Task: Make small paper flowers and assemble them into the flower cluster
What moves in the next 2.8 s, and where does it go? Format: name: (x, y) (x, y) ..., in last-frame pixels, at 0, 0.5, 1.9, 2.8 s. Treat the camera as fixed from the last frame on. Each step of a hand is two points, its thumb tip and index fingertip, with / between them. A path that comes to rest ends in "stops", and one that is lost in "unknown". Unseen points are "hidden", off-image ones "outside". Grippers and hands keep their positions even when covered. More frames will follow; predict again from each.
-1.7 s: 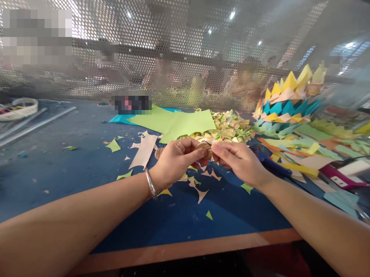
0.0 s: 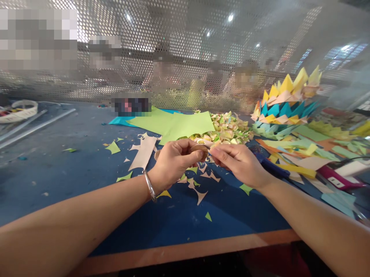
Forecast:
left hand: (205, 154)/(203, 156) (206, 155)/(201, 158) (201, 163)/(203, 165) (203, 162)/(203, 162)

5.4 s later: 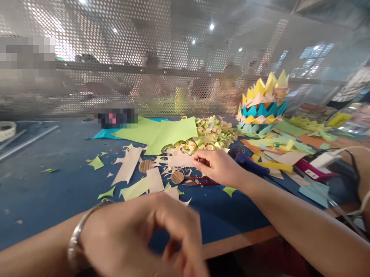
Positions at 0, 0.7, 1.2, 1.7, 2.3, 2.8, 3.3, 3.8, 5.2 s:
large light green paper sheet: (166, 134) (166, 134) (168, 134) (170, 133) (166, 115) (153, 99) (106, 93) (103, 105) (156, 131)
striped brown cardboard disc: (146, 166) (146, 166) (146, 166) (146, 166) (146, 166) (145, 167) (144, 168) (147, 157) (174, 151)
right hand: (194, 164)/(196, 168) (191, 165)/(194, 169) (190, 166)/(192, 169) (188, 167)/(191, 170) (184, 167)/(187, 170) (185, 152)/(185, 150) (143, 168)/(149, 163) (143, 155)/(147, 151) (170, 161)/(176, 144)

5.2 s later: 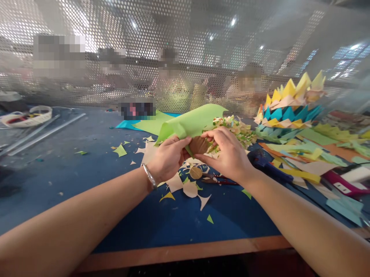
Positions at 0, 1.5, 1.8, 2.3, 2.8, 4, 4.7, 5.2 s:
large light green paper sheet: (188, 123) (167, 128) (167, 128) (170, 127) (166, 129) (162, 131) (164, 129) (168, 132)
striped brown cardboard disc: (198, 145) (199, 145) (199, 145) (199, 145) (191, 144) (189, 139) (190, 138) (196, 141)
red-handled thread snips: (220, 181) (220, 181) (220, 181) (220, 181) (220, 181) (216, 148) (209, 147) (210, 150)
left hand: (195, 139)/(197, 137) (204, 146)/(205, 141) (205, 147)/(204, 144) (210, 147)/(207, 135) (197, 144)/(198, 144) (193, 138)/(190, 145) (195, 137)/(194, 142) (201, 141)/(200, 148)
right hand: (195, 155)/(202, 139) (196, 151)/(205, 141) (196, 151)/(205, 141) (203, 145)/(208, 146) (210, 155)/(212, 156) (213, 146)/(218, 152) (208, 141)/(212, 155) (208, 141)/(212, 155)

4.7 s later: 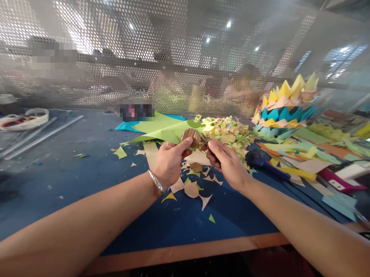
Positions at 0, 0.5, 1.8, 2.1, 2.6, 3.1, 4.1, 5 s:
large light green paper sheet: (165, 131) (169, 133) (171, 135) (171, 134) (170, 133) (169, 130) (172, 125) (175, 123)
striped brown cardboard disc: (191, 139) (197, 142) (200, 144) stops
red-handled thread snips: (209, 148) (210, 150) (215, 147) stops
left hand: (195, 138)/(195, 143) (201, 142)/(201, 148) (205, 145)/(203, 153) (206, 147)/(204, 152) (205, 147)/(204, 152) (205, 147)/(203, 152) (206, 146)/(203, 142) (207, 149)/(203, 141)
right hand: (208, 142)/(213, 156) (209, 142)/(212, 155) (214, 143)/(216, 156) (214, 143)/(216, 156) (213, 143)/(216, 157) (214, 144)/(217, 157) (214, 145)/(219, 159) (215, 146)/(221, 159)

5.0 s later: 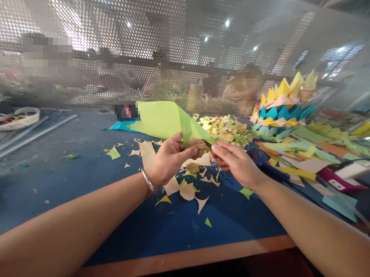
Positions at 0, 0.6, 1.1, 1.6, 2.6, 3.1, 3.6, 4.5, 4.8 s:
large light green paper sheet: (169, 122) (175, 120) (175, 118) (173, 123) (166, 132) (165, 130) (166, 130) (174, 128) (174, 130)
left hand: (203, 149)/(199, 141) (204, 150)/(199, 144) (205, 154)/(201, 146) (205, 153)/(201, 145) (197, 143)/(195, 147) (197, 141)/(195, 144) (199, 140)/(196, 142) (208, 151)/(202, 154) (208, 151)/(205, 153)
right hand: (211, 146)/(218, 159) (212, 147)/(221, 160) (212, 148)/(222, 161) (205, 154)/(211, 156) (213, 144)/(209, 159) (212, 145)/(214, 162) (214, 143)/(216, 162) stops

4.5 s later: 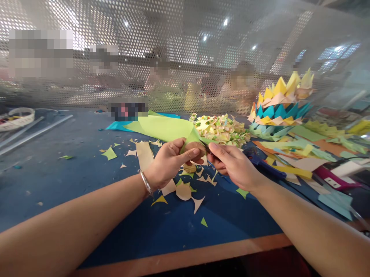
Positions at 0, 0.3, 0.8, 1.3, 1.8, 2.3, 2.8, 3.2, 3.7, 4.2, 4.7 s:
large light green paper sheet: (169, 129) (169, 130) (167, 133) (166, 135) (164, 136) (164, 137) (163, 135) (165, 135) (170, 135) stops
red-handled thread snips: (210, 152) (209, 153) (208, 152) (208, 153) (208, 152) (208, 153) (206, 150) (206, 150) (208, 152) (211, 144) (214, 145)
left hand: (203, 151)/(197, 153) (203, 151)/(201, 153) (201, 149)/(198, 154) (201, 149)/(199, 152) (200, 150)/(198, 152) (200, 152)/(198, 157) (200, 152)/(199, 156) (200, 152)/(195, 157) (203, 155)/(196, 163) (203, 154)/(198, 159) (204, 159)/(195, 166)
right hand: (209, 143)/(213, 163) (208, 143)/(214, 164) (207, 144)/(215, 163) (207, 144)/(214, 164) (207, 143)/(213, 163) (207, 145)/(215, 164) (204, 142)/(214, 162) (204, 142)/(215, 160) (207, 145)/(217, 163) (212, 142)/(216, 159) (199, 154)/(206, 156)

